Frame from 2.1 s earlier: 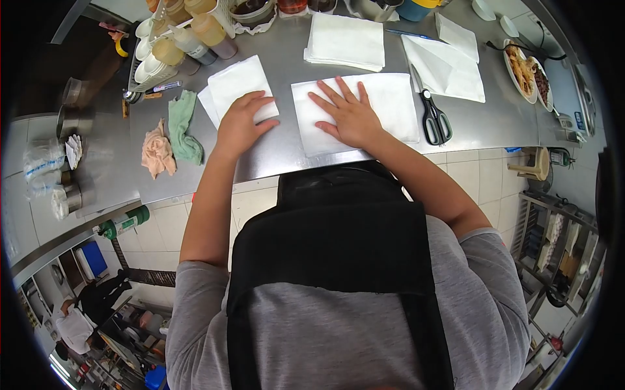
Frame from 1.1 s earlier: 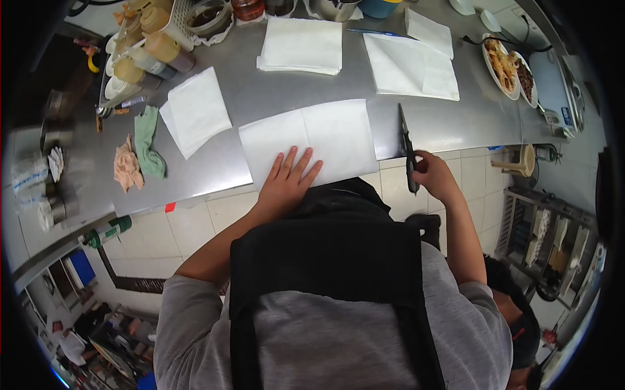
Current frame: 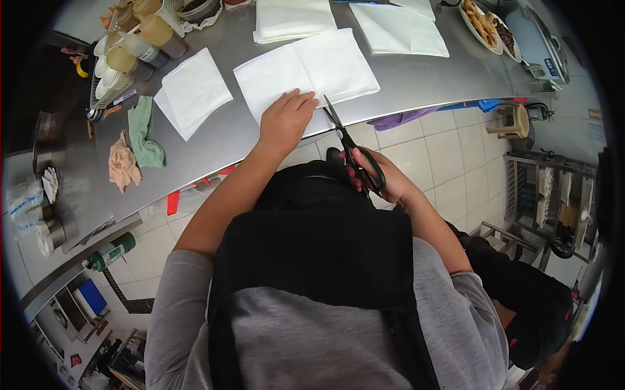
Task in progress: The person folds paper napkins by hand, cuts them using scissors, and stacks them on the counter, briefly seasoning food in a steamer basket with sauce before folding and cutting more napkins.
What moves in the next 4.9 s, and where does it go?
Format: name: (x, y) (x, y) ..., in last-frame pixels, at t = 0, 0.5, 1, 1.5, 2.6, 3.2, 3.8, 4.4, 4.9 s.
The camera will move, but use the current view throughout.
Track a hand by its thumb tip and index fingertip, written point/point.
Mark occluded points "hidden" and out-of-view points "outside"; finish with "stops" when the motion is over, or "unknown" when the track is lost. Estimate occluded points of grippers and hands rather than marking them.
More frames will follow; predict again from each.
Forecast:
black-handled scissors: (350, 144) (342, 141) (336, 133) (334, 134) (329, 136) (328, 148) (329, 141) (331, 141) (324, 136)
stack of white paper napkins: (307, 78) (306, 79) (306, 82) (306, 87) (300, 102) (297, 105) (300, 112) (296, 111) (285, 113)
left hand: (311, 110)/(314, 102) (310, 110)/(313, 103) (311, 115)/(314, 105) (309, 119)/(313, 110) (304, 135)/(309, 124) (304, 139)/(309, 129) (283, 90)/(274, 62) (293, 90)/(309, 82) (290, 96)/(311, 82)
right hand: (351, 147)/(340, 159) (339, 150)/(337, 159) (331, 138)/(329, 150) (328, 141)/(329, 150) (320, 143)/(320, 147) (315, 144)/(320, 157) (325, 160)/(325, 155) (330, 165)/(325, 155) (322, 162)/(319, 153)

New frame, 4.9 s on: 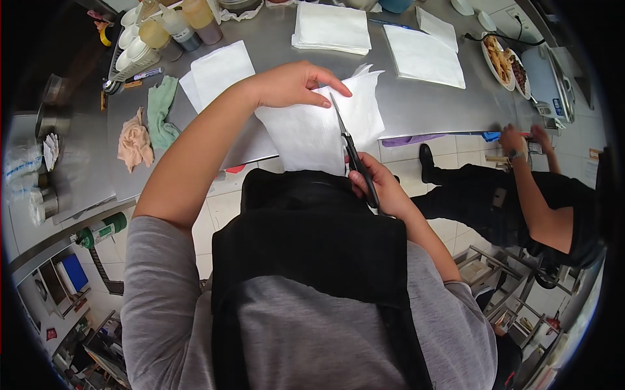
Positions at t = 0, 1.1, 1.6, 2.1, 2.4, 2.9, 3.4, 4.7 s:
black-handled scissors: (351, 148) (419, 116) (418, 108) stops
stack of white paper napkins: (322, 122) (294, 115) (411, 111) (319, 111) (325, 116) (325, 114) (327, 112) (332, 21)
half-size white napkin bundle: hidden (354, 64) (430, 79) (419, 101) hidden hidden hidden hidden
left hand: (327, 107)/(348, 97) (320, 85)/(355, 69) (400, 74)/(429, 44) (288, 102)/(288, 88) (286, 107)/(290, 91) (280, 107)/(292, 93) (300, 100)/(287, 84) (304, 6)/(291, 1)
right hand: (347, 173)/(342, 163) (424, 132)/(427, 116) (444, 79)/(444, 65) (434, 82)/(432, 73) (334, 95)/(344, 95) (336, 88)/(352, 82) (337, 87)/(351, 69) (360, 18)/(364, 13)

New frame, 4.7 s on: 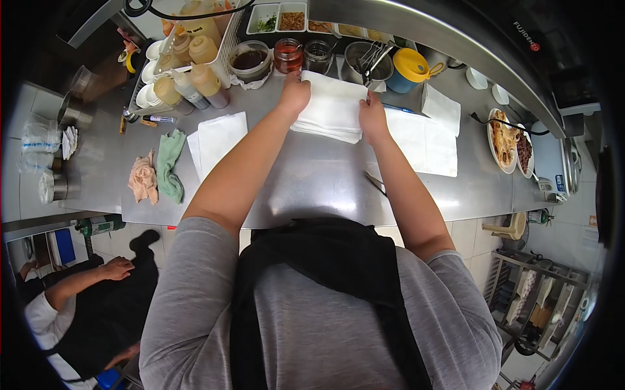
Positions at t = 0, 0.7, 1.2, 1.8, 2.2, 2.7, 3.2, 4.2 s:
black-handled scissors: (374, 181) (374, 181) (378, 184) (383, 188) (395, 196) (393, 195) (399, 209) (399, 209)
white paper napkin: (222, 139) (222, 139) (222, 139) (222, 139) (222, 139) (224, 146) (297, 205) (310, 186)
left hand: (307, 83)/(298, 73) (303, 106)/(293, 99) (324, 113)/(324, 90) (240, 185)/(237, 173) (235, 172)/(235, 167) (235, 170)/(235, 165) (268, 210)/(267, 190) (245, 181)/(239, 169)
right hand: (359, 101)/(367, 93) (358, 112)/(364, 101) (328, 110)/(330, 89) (387, 192)/(389, 181) (402, 208)/(406, 191) (401, 200)/(406, 183) (318, 215)/(316, 203) (304, 195)/(298, 170)

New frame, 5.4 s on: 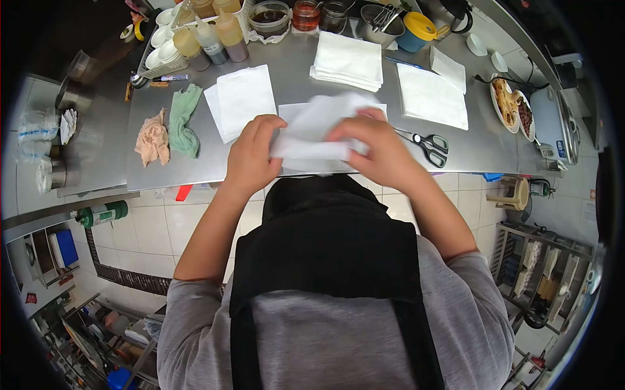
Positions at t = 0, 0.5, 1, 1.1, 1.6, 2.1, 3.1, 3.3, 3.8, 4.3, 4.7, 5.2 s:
white paper napkin: (320, 132) (336, 137) (332, 137) (333, 137) (336, 136) (334, 137) (334, 137) (334, 137) hidden hidden hidden hidden
white paper napkin: (245, 99) (245, 99) (245, 99) (245, 99) (245, 99) (246, 92) (289, 102) (337, 147) (333, 138) (332, 137) (332, 137) (337, 137)
left hand: (282, 140)/(285, 128) (288, 117)/(282, 100) (285, 116)/(273, 95) (285, 116)/(273, 95) (267, 126)/(262, 115) (261, 121)/(261, 115) (295, 144)/(298, 132) (290, 146)/(287, 130) (288, 123)/(280, 122) (290, 121)/(277, 123) (292, 121)/(277, 125) (270, 128)/(264, 118)
right hand: (347, 155)/(334, 142) (383, 119)/(387, 115) (379, 116)/(387, 104) (378, 116)/(387, 103) (326, 138)/(322, 112) (311, 154)/(305, 127) (304, 136)/(299, 105) (388, 157)/(377, 149) (381, 116)/(386, 105) (380, 116)/(383, 98) (380, 117)/(382, 98) (308, 147)/(302, 121)

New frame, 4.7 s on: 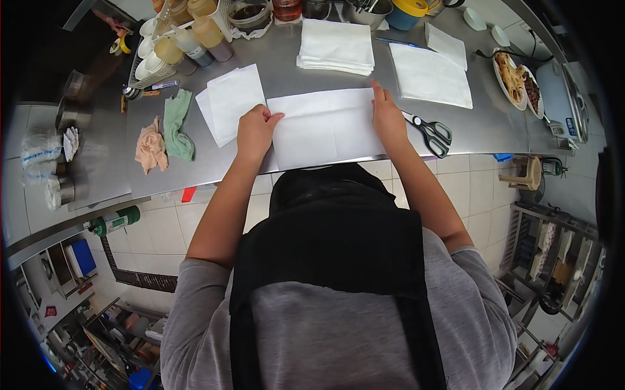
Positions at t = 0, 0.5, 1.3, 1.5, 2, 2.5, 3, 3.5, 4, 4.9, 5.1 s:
white paper napkin: (234, 98) (234, 98) (235, 93) (235, 94) (233, 96) (302, 131) (331, 127) stops
left hand: (282, 115)/(268, 120) (260, 124)/(253, 115) (254, 119)/(253, 115) (254, 120)/(252, 116) (251, 118)/(251, 114) (268, 140)/(263, 121) (281, 116)/(280, 97) (279, 112)/(273, 88) (274, 108)/(272, 86) (258, 128)/(258, 122) (257, 125)/(258, 121)
right hand: (375, 101)/(375, 81) (300, 140)/(291, 114) (297, 149)/(288, 120) unknown

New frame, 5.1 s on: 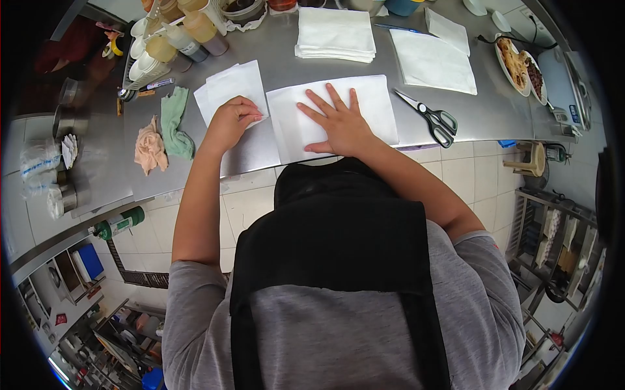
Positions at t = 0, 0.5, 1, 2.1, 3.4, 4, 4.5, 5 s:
white paper napkin: (235, 90) (233, 97) (371, 124) (349, 118) (343, 113) (342, 105) stops
white paper napkin: hidden hidden (228, 97) (228, 97) (228, 97) (230, 96) (298, 142) (344, 123)
left hand: (257, 119)/(257, 114) (209, 96)/(208, 91) (278, 139)/(279, 116) (270, 122)/(281, 116) (252, 120)/(250, 111) (253, 116)/(253, 112) (256, 148)/(258, 131) (296, 123)/(288, 100)
right hand: (308, 150)/(301, 105) (293, 150)/(279, 111) (414, 147)/(405, 125) (390, 107)/(400, 89) (356, 104)/(361, 78) unknown

